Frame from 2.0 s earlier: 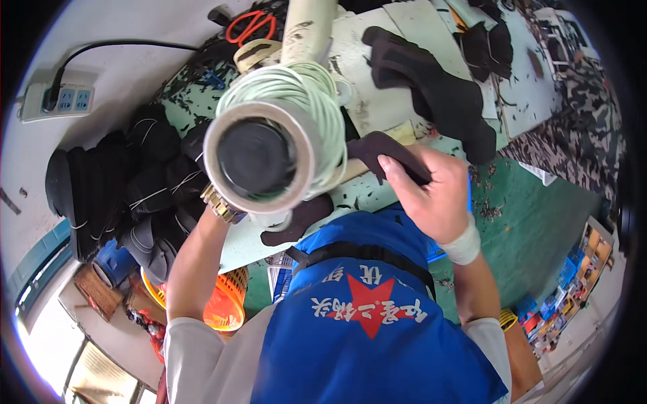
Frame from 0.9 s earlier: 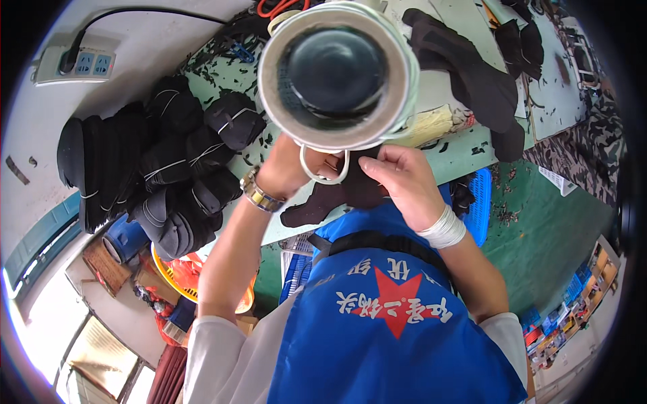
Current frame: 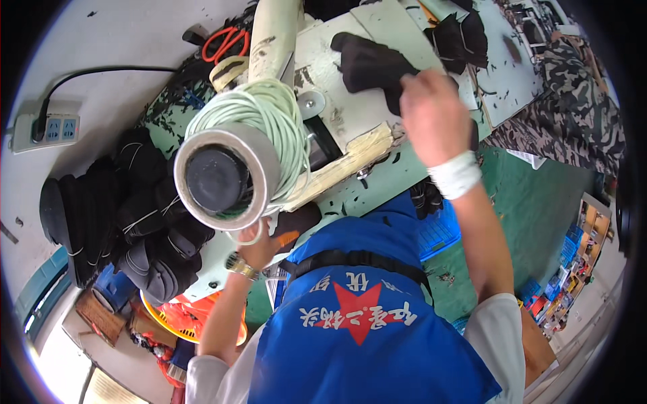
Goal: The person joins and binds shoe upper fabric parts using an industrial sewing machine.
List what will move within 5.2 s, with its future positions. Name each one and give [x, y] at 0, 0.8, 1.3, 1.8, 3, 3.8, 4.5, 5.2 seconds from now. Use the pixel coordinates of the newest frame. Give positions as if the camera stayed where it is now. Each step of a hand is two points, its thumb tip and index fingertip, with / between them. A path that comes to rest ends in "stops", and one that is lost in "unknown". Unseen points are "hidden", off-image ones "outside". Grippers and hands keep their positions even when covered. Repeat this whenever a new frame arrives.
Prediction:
black fabric shoe piece: [394, 76] [406, 82] [406, 82] [406, 82] [406, 82] [406, 82] hidden hidden
black fabric shoe piece: [295, 222] [297, 224] [320, 239] [356, 163] [310, 202] [358, 167] [406, 81] [406, 81]
black fabric shoe piece: hidden hidden hidden [272, 239] [272, 239] [272, 239] [282, 231] [337, 181]
left hand: [288, 233]/[271, 222] [282, 236]/[276, 229] [312, 246]/[298, 239] [266, 207]/[271, 149] [280, 183]/[288, 179] [283, 200]/[284, 203] [274, 245]/[275, 240] [247, 174]/[260, 162]
right hand: [415, 91]/[415, 80] [327, 229]/[331, 223] [334, 238]/[334, 228] [336, 168]/[346, 177] [309, 181]/[327, 191] [369, 166]/[372, 165] [365, 183]/[365, 155] [328, 173]/[334, 182]

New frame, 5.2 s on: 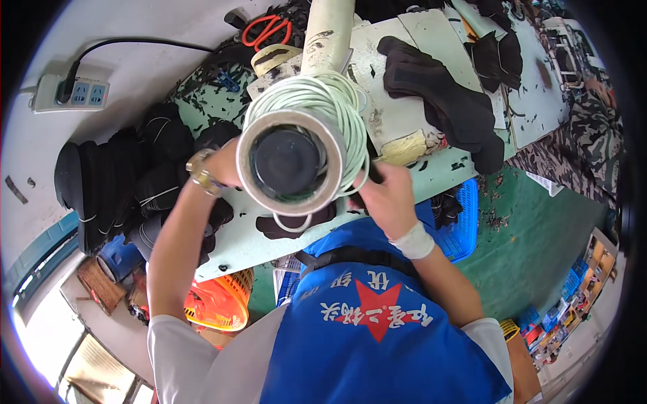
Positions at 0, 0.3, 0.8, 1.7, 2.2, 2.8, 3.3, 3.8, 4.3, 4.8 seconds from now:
black fabric shoe piece: [366, 180] [374, 171] [352, 248] [322, 211] [424, 141] [444, 95] stops
black fabric shoe piece: [295, 222] [295, 222] [295, 222] [295, 222] [295, 222] [306, 225] [339, 190] [368, 164] [338, 242] [333, 200]
left hand: [276, 161]/[290, 151] [297, 171]/[302, 177] [329, 216]/[352, 175] [309, 193]/[315, 185] [295, 203]/[298, 216] [300, 248]/[300, 241] [301, 192]/[303, 184] [289, 181]/[302, 155] [315, 220]/[334, 167] [307, 186]/[314, 185]
right hand: [357, 171]/[361, 181] [390, 191]/[389, 178] [376, 297]/[365, 288] [331, 201]/[335, 212] [418, 149]/[431, 145] [364, 205]/[368, 174] [371, 174]/[373, 181] [381, 180]/[381, 169] [367, 287]/[361, 276] [341, 194]/[355, 203]

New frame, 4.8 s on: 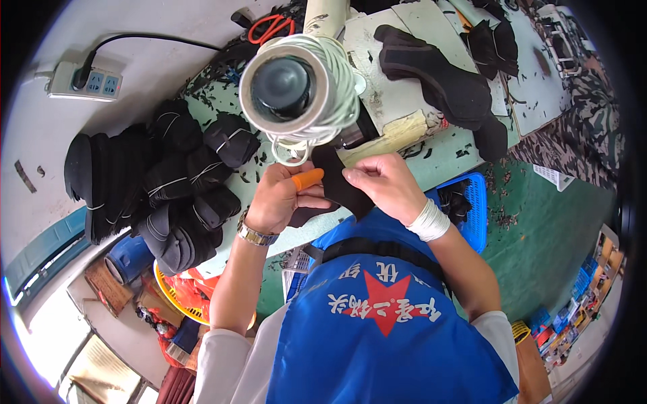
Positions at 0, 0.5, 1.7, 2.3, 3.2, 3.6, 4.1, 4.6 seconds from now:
black fabric shoe piece: [339, 182] [327, 196] [457, 100] [439, 71] stops
black fabric shoe piece: [305, 214] [305, 214] [315, 197] [321, 229] [380, 140] [356, 212] [332, 185] [333, 183]
left hand: [314, 170]/[320, 170] [315, 173]/[321, 176] [298, 193]/[299, 202] [300, 233]/[308, 225] [313, 170]/[317, 159] [335, 180]/[358, 153] [317, 161]/[321, 163] [314, 173]/[320, 174]
right hand: [346, 176]/[361, 187] [339, 181]/[340, 196] [450, 109]/[461, 105] [375, 176]/[384, 142] [393, 163]/[394, 153] [384, 267]/[367, 247] [342, 195]/[354, 197] [342, 175]/[344, 194]

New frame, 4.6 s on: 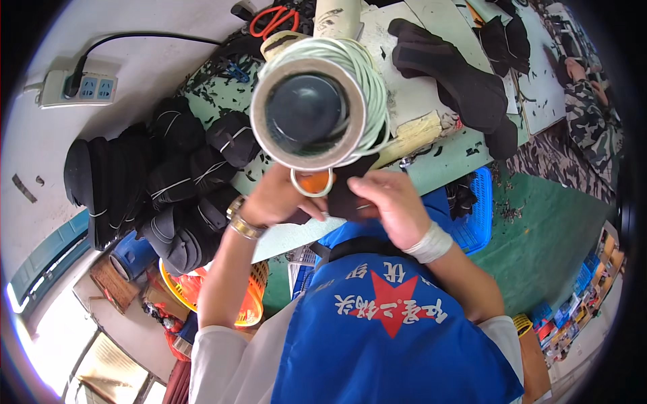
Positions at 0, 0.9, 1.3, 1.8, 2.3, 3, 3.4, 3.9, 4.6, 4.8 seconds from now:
black fabric shoe piece: [347, 192] [377, 200] [367, 210] [337, 207] [381, 169] [378, 197] [390, 176] [422, 162] [458, 75] [458, 75]
black fabric shoe piece: [298, 216] [298, 216] [298, 216] [298, 216] [298, 216] [298, 216] [298, 216] [306, 214] [314, 211] [362, 245]
left hand: [325, 176]/[330, 176] [340, 185]/[361, 188] [341, 212]/[361, 187] [329, 168]/[334, 165] [350, 181]/[357, 184] [347, 208]/[361, 187] [339, 161]/[345, 165] [344, 178]/[346, 187] [303, 230]/[303, 222] [338, 235]/[340, 226]
right hand: [354, 179]/[356, 198] [410, 203]/[404, 194] [395, 205]/[397, 201] [339, 206]/[345, 209] [395, 198]/[396, 192] [418, 202]/[412, 193] [406, 165]/[407, 159] [438, 152]/[437, 145] [433, 140]/[440, 130] [366, 246]/[368, 215]

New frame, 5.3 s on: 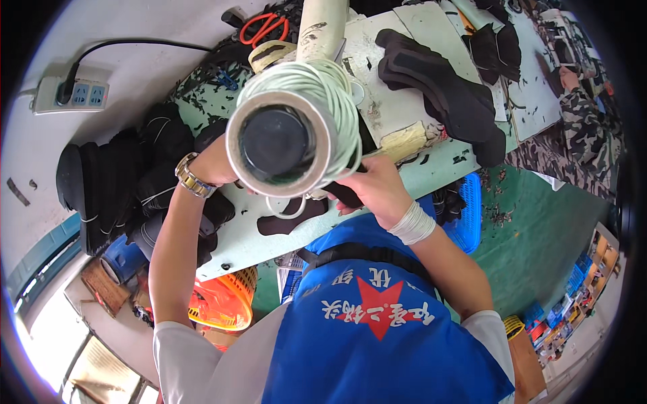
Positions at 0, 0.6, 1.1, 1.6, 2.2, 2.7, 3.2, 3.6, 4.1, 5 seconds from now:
black fabric shoe piece: [342, 192] [346, 229] [334, 193] [341, 205] [317, 212] [400, 146] [443, 75] [443, 84] stops
black fabric shoe piece: [291, 216] [291, 216] [291, 216] [291, 216] [291, 216] [291, 216] [303, 210] [307, 217] [349, 186] [344, 235]
left hand: [270, 184]/[281, 142] [324, 199]/[344, 159] [318, 177]/[320, 179] [306, 178]/[311, 173] [306, 185]/[309, 181] [294, 187]/[298, 195] [285, 214]/[281, 212] [296, 238]/[292, 234] [300, 192]/[305, 186] [327, 203]/[354, 170]
right hand: [338, 174]/[334, 184] [374, 278]/[357, 264] [341, 193]/[353, 198] [335, 187]/[342, 199] [333, 188]/[332, 202] [406, 151]/[412, 146] [437, 102]/[441, 101] [358, 201]/[367, 178] [373, 186]/[365, 188] [382, 281]/[363, 258]

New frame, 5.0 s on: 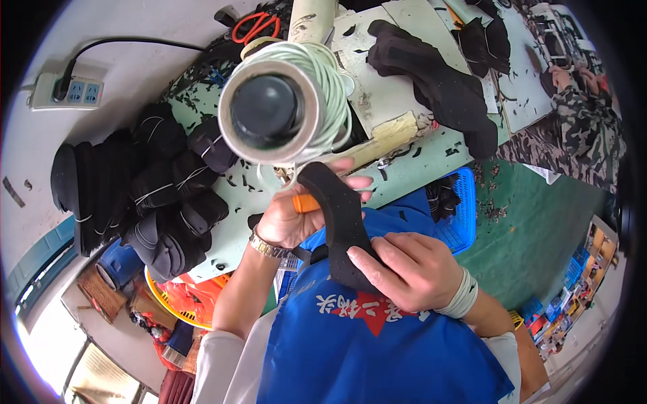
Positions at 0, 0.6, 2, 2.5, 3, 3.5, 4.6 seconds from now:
black fabric shoe piece: [342, 217] [337, 191] [430, 68] [432, 66] [427, 72] [427, 72] hidden
black fabric shoe piece: hidden hidden [298, 207] [290, 205] [318, 212] [456, 114] [429, 76]
black fabric shoe piece: hidden hidden hidden hidden [278, 224] [275, 219] [326, 187]
left hand: [324, 193]/[349, 162] [311, 172]/[317, 176] [284, 214]/[275, 209] [292, 217]/[276, 205] [320, 164]/[317, 181] [282, 195]/[286, 201] [298, 186]/[305, 188]
right hand: [380, 272]/[361, 247] [348, 198]/[356, 198] [430, 98]/[429, 77] [428, 87]/[429, 76] [321, 201]/[330, 211] [444, 126]/[455, 115] [356, 170]/[380, 181]

